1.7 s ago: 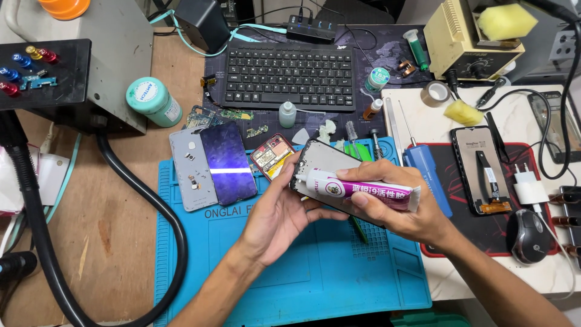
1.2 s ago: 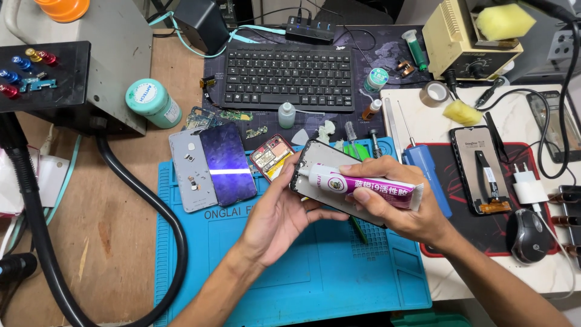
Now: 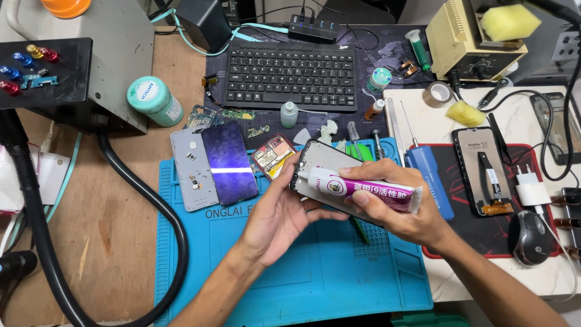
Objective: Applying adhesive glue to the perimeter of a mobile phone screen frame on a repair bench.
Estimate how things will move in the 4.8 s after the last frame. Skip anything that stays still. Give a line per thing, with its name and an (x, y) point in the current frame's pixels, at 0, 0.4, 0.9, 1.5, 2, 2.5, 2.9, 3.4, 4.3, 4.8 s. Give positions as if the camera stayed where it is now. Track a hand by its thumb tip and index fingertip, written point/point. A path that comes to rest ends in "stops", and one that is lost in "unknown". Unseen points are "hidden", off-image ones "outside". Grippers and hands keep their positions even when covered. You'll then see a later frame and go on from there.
purple and white glue tube: (361, 189) (358, 192) (361, 189) (364, 185) (364, 185) (365, 185) (364, 184) (367, 182) (368, 175) (367, 174)
right hand: (358, 197)/(347, 174) (356, 200)/(345, 179) (358, 196)/(347, 173) (359, 192)/(350, 170) (360, 192)/(351, 170) (361, 191)/(352, 171) (361, 190)/(351, 170) (364, 187)/(356, 166) (363, 181)/(355, 160) (362, 179)/(357, 159)

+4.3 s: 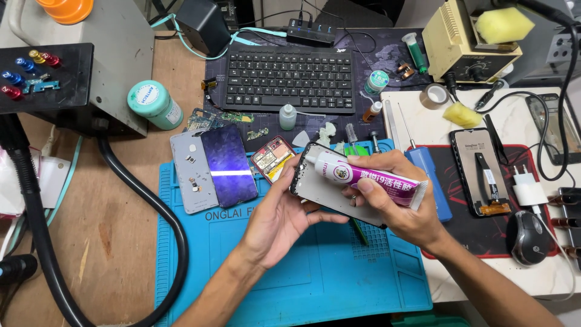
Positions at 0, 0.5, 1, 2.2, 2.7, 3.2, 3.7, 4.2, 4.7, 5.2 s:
gray phone screen frame with black rim: (342, 185) (342, 185) (341, 185) (341, 186) (344, 187) (342, 187) (341, 187) (332, 179) (335, 190) (319, 200)
purple and white glue tube: (367, 178) (366, 177) (366, 176) (366, 174) (369, 173) (368, 172) (365, 174) (427, 156) (429, 146) (436, 110)
left hand: (293, 170)/(314, 151) (292, 170)/(314, 153) (292, 171)/(313, 153) (291, 171)/(314, 154) (293, 172)/(317, 152) (292, 172)/(316, 152) (291, 172)/(315, 154) (277, 170)/(299, 146) (271, 167)/(312, 161) (277, 192)/(313, 166)
right hand: (362, 183)/(354, 163) (362, 181)/(356, 162) (362, 180)/(356, 162) (363, 178)/(356, 160) (365, 177)/(359, 160) (363, 176)/(357, 157) (361, 179)/(356, 160) (426, 161)/(430, 137) (442, 146)/(426, 130) (445, 129)/(439, 96)

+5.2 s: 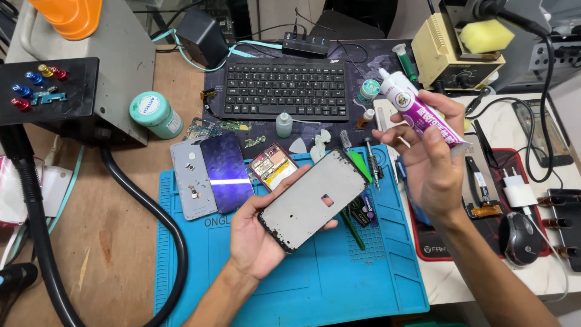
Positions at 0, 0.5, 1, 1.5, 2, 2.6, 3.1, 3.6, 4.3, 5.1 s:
gray phone screen frame with black rim: (313, 201) (287, 196) (279, 179) (287, 176) (309, 179) (324, 193) (323, 190) (323, 190) (313, 189) (285, 179)
purple and white glue tube: (419, 113) (345, 82) (331, 84) (408, 115) (353, 232) (344, 233) (337, 236) (336, 236) (364, 202) (343, 96)
left hand: (273, 193)/(307, 168) (249, 190)/(279, 160) (239, 171)/(267, 150) (259, 169)/(296, 147) (283, 168)/(325, 155) (297, 174)/(323, 165) (298, 178)/(322, 164) (299, 178)/(321, 164) (291, 176)/(318, 161) (261, 168)/(306, 158)
right hand: (428, 130)/(422, 100) (345, 100)/(344, 97) (331, 98)/(331, 96) (417, 165)/(399, 79) (341, 252)/(338, 213) (341, 246)/(332, 226) (333, 249)/(320, 229) (331, 249)/(317, 229) (359, 217)/(356, 186) (334, 107)/(336, 86)

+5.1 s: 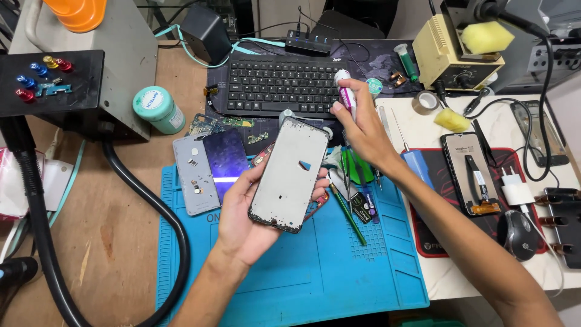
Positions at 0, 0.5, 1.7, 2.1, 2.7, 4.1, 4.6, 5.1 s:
gray phone screen frame with black rim: (289, 174) (288, 176) (313, 180) (314, 174) (304, 177) (297, 165) (316, 172) (318, 173)
purple and white glue tube: (346, 93) (357, 90) (357, 228) (348, 232) (381, 81) (391, 118) (343, 220) (338, 221)
left hand: (265, 162)/(310, 154) (262, 165)/(309, 150) (291, 160)/(337, 159) (289, 153)/(330, 146) (280, 154)/(323, 146) (269, 148)/(318, 144) (279, 144)/(327, 139) (281, 144)/(328, 139)
right hand: (337, 103)/(339, 83) (351, 95)/(349, 76) (362, 245)/(354, 212) (348, 249)/(344, 222) (383, 99)/(373, 90) (379, 140)/(379, 102) (346, 238)/(337, 205) (341, 237)/(332, 208)

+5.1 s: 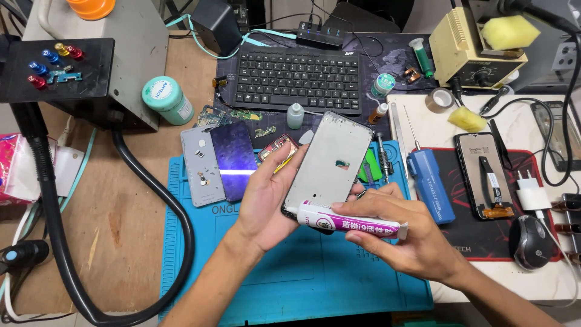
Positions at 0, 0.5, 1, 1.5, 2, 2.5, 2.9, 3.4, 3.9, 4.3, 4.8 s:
purple and white glue tube: (346, 223) (343, 226) (343, 225) (346, 218) (347, 214) (346, 217) (349, 209) (349, 207) (349, 207) (359, 196) (356, 201)
left hand: (290, 141)/(339, 137) (289, 144)/(339, 144) (290, 146)/(337, 143) (289, 146)/(332, 137) (287, 146)/(331, 140) (287, 145)/(333, 136) (286, 144)/(331, 139) stops
right hand: (348, 238)/(340, 209) (343, 243)/(332, 212) (343, 240)/(333, 212) (347, 232)/(338, 203) (349, 228)/(342, 202) (347, 230)/(339, 203) (350, 221)/(342, 200) (351, 221)/(342, 197) (350, 221)/(342, 198) (360, 210)/(354, 181) (354, 216)/(348, 187)

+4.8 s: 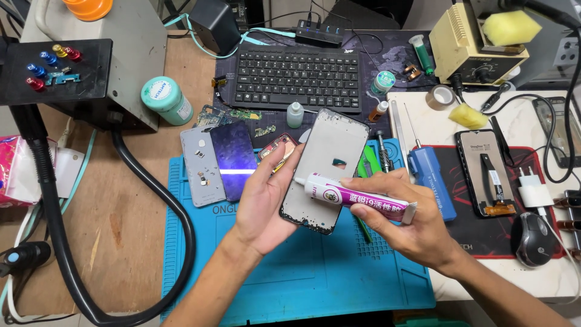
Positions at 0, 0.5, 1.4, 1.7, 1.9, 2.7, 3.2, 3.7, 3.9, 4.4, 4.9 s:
gray phone screen frame with black rim: (324, 171) (324, 171) (323, 172) (322, 173) (322, 173) (321, 171) (319, 172) (319, 171) (319, 171) (318, 170) (311, 167)
purple and white glue tube: (356, 198) (354, 201) (352, 203) (351, 203) (350, 205) (350, 202) (348, 202) (345, 210) (343, 213) (342, 213) (371, 181)
left hand: (284, 143)/(329, 140) (286, 143)/(327, 139) (283, 145)/(326, 140) (282, 145)/(326, 139) (282, 145)/(325, 140) (282, 145)/(324, 139) (278, 147)/(322, 138) (278, 145)/(322, 136) (278, 145)/(324, 136) (280, 144)/(326, 139) (275, 140)/(303, 138)
right hand: (354, 213)/(348, 184) (354, 216)/(348, 189) (353, 217)/(346, 191) (353, 217)/(346, 192) (351, 219)/(344, 194) (350, 218)/(343, 192) (349, 217)/(342, 191) (347, 223)/(339, 198) (344, 227)/(336, 200) (344, 226)/(336, 199) (376, 193)/(367, 167)

